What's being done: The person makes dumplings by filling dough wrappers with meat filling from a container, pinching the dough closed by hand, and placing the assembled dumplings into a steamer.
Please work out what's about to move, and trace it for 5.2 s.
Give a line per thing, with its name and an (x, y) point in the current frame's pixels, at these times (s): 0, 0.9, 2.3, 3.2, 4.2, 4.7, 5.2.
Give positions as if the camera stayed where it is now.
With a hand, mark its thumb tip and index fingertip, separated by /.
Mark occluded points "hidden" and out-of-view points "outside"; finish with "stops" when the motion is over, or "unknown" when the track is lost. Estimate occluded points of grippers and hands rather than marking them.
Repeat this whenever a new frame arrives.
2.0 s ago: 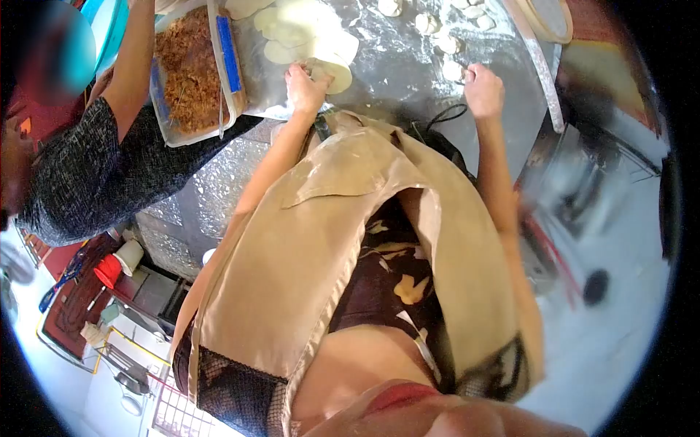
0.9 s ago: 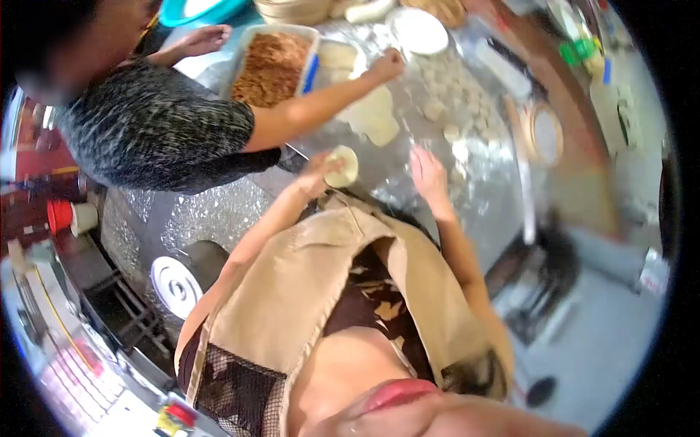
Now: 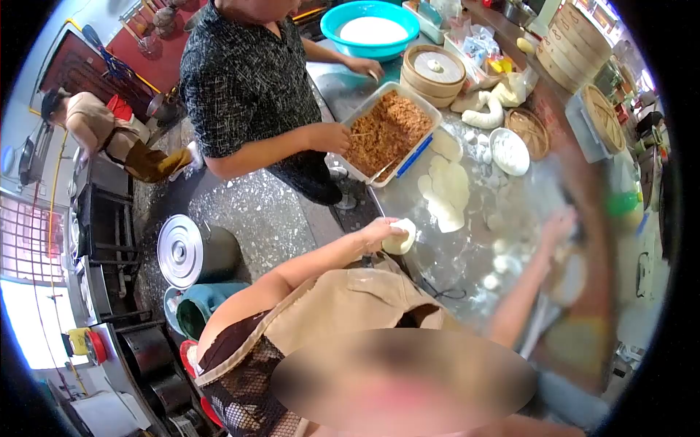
round dough wrapper / dumpling: (400, 236) (399, 231) (362, 202) (369, 193) (369, 193) (368, 193) (391, 162)
long metal spoon: (382, 172) (382, 172) (382, 172) (409, 144) (422, 126) (418, 135) (412, 152)
left hand: (406, 229)/(409, 224) (406, 225)/(409, 221) (361, 193)/(366, 190) (367, 183)/(372, 181) (366, 182)/(372, 181) (366, 182)/(371, 181) (373, 149)/(388, 146)
right hand: (554, 209)/(553, 208) (423, 225)/(415, 231) (382, 183)/(383, 173) (422, 138)/(418, 142) (423, 121)/(422, 129) (421, 125)/(420, 133) (428, 163)/(426, 160)

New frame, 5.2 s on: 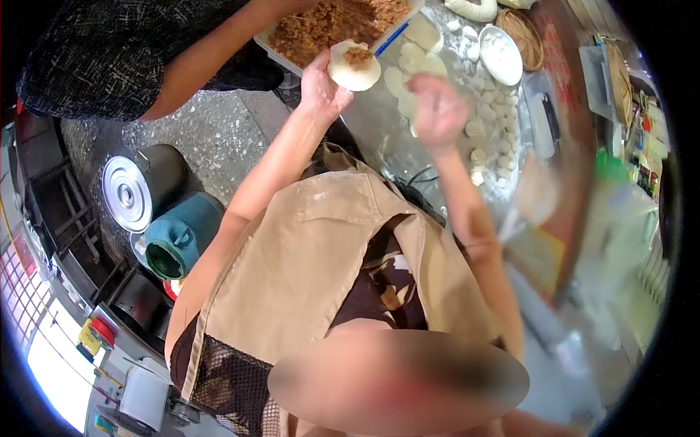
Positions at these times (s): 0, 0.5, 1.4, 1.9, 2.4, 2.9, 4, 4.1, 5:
round dough wrapper / dumpling: (354, 66) (357, 71) (305, 114) (308, 112) (344, 72) (379, 69) (338, 49) (330, 44) (415, 107)
long metal spoon: (396, 72) (393, 114) (381, 40) (392, 27) (402, 75) (421, 128) (386, 104) (386, 101) hidden
left hand: (327, 48)/(350, 43) (325, 54)/(355, 49) (280, 101)/(303, 95) (284, 98)/(305, 93) (307, 55)/(340, 48) (346, 44)/(380, 46) (307, 30)/(337, 28) (300, 28)/(330, 23) (419, 97)/(425, 92)
right hand: (416, 87)/(414, 81) (399, 135)/(398, 124) (375, 39)/(370, 41) (400, 15)/(396, 29) (430, 91)/(423, 85) (418, 152)/(425, 145) (386, 123)/(390, 116) (388, 118)/(391, 111) (438, 120)/(440, 119)

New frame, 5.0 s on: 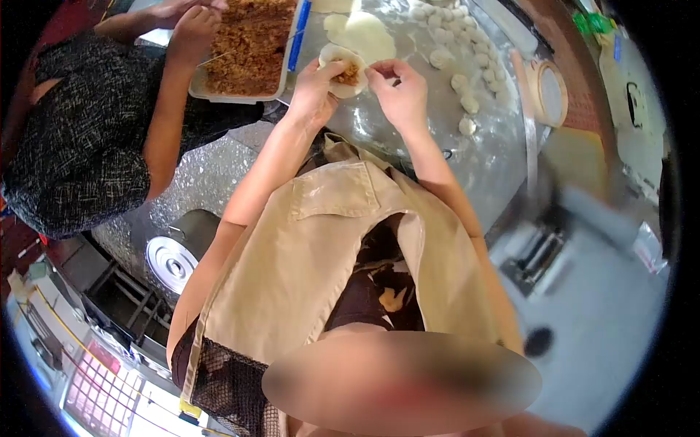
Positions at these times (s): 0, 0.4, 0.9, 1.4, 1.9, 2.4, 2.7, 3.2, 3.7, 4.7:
round dough wrapper / dumpling: (345, 72) (374, 86) (386, 97) (397, 93) (401, 96) (407, 87) (396, 87) (394, 86) (394, 90) (391, 94)
left hand: (341, 61)/(347, 53) (373, 72)/(379, 68) (392, 83)/(393, 82) (395, 78)/(398, 77) (405, 85)/(400, 83) (396, 70)/(412, 76) (397, 80)/(402, 75) (396, 83)/(398, 70) (396, 86)/(395, 79) (388, 94)/(395, 81)
right hand: (371, 71)/(376, 68) (398, 85)/(400, 83) (406, 94)/(410, 88) (420, 93)/(420, 92) (418, 102)/(424, 98) (422, 98)/(426, 96) (412, 98)/(419, 92) (410, 96)/(415, 91) (410, 99)/(415, 97) (402, 111)/(406, 104)

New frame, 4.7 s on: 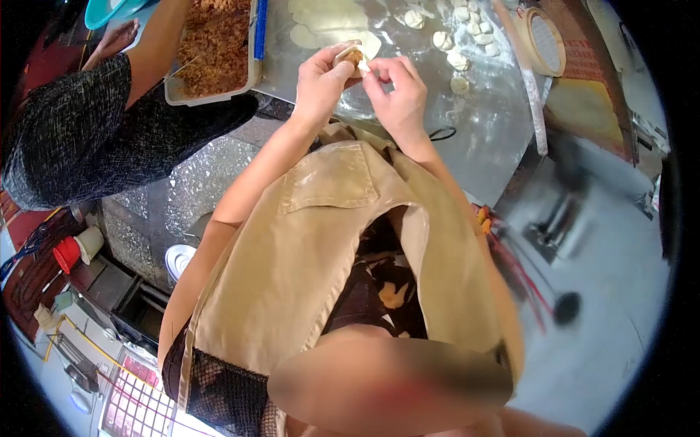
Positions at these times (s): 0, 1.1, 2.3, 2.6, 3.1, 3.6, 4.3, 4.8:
round dough wrapper / dumpling: (353, 60) (360, 85) (391, 83) stops
left hand: (351, 60)/(357, 46) (362, 73)/(374, 75) (396, 58)/(413, 79) (397, 65)/(400, 88) (382, 47)/(409, 74) (390, 50)/(403, 80) (396, 52)/(401, 84) (398, 51)/(403, 85)
right hand: (368, 75)/(371, 67) (373, 83)/(372, 77) (404, 88)/(411, 80) (404, 92)/(406, 86) (408, 88)/(414, 85) (410, 87)/(412, 82) stops

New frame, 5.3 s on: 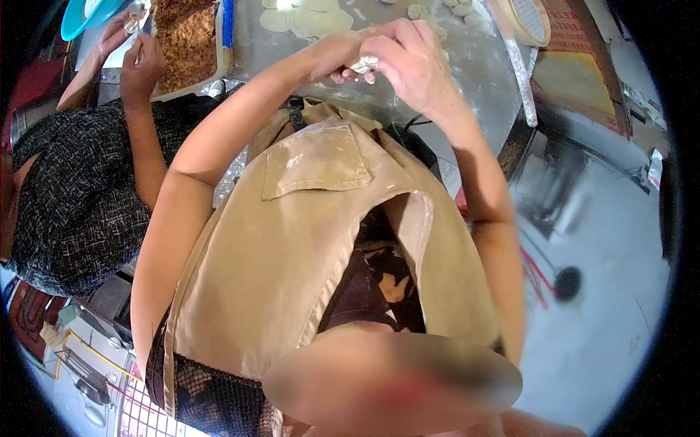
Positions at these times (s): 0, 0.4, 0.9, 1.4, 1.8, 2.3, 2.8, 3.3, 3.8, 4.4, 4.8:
round dough wrapper / dumpling: (364, 63) (370, 38) (371, 37) (372, 37) (378, 34) (403, 63) (446, 84) stops
round dough wrapper / dumpling: hidden hidden hidden hidden hidden (339, 21) (340, 24) (338, 37) (330, 18) (297, 20) (259, 42)
left hand: (378, 36)/(380, 59) (353, 6)/(385, 37) (356, 7)/(379, 34) (363, 10)/(374, 40) (353, 4)/(390, 28) (367, 36)/(380, 58) (340, 21)/(328, 11) (337, 36)/(328, 26) (320, 16)/(326, 15) (282, 24)/(292, 19) (254, 47)/(254, 38)
right hand: (380, 60)/(377, 53) (386, 48)/(396, 42) (378, 45)/(386, 41) (380, 46)/(387, 44) (384, 42)/(400, 39) (412, 69)/(417, 67) (448, 86)/(451, 88) (374, 35)/(383, 33) (348, 7)/(348, 3) (302, 30)/(314, 15) (269, 43)/(280, 19)

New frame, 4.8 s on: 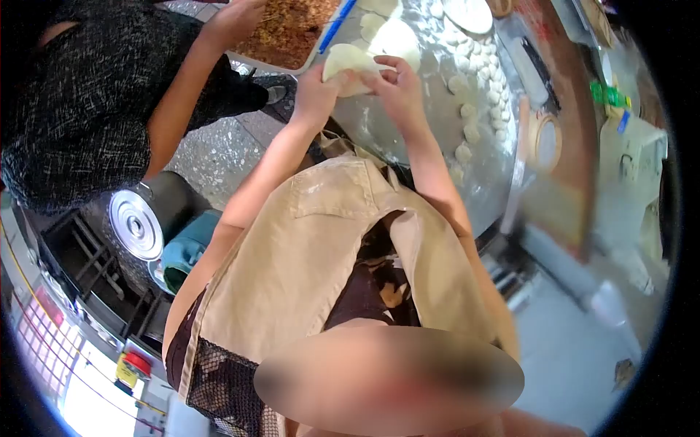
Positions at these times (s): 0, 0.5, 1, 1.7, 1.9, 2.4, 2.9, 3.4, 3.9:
round dough wrapper / dumpling: (350, 69) (273, 94) (281, 84) (272, 88) (263, 91) (282, 66) (357, 31) (325, 49) (362, 62)
long metal spoon: (333, 11) (325, 1) (331, 7) (309, 9) (305, 11) (324, 11) (401, 65) outside hidden
left hand: (347, 72)/(348, 63) (267, 86)/(270, 77) (276, 76)/(279, 68) (263, 83)/(263, 75) (255, 84)/(255, 77) (262, 60)/(273, 48) (332, 14)/(354, 10) (305, 27)/(327, 24) (362, 46)/(373, 45)
right hand: (363, 78)/(378, 61) outside/(325, 1) (335, 2)/(331, 8) outside/(317, 9) (314, 0)/(316, 10) outside/(339, 6) (397, 110)/(402, 86) outside (390, 69)/(385, 70)

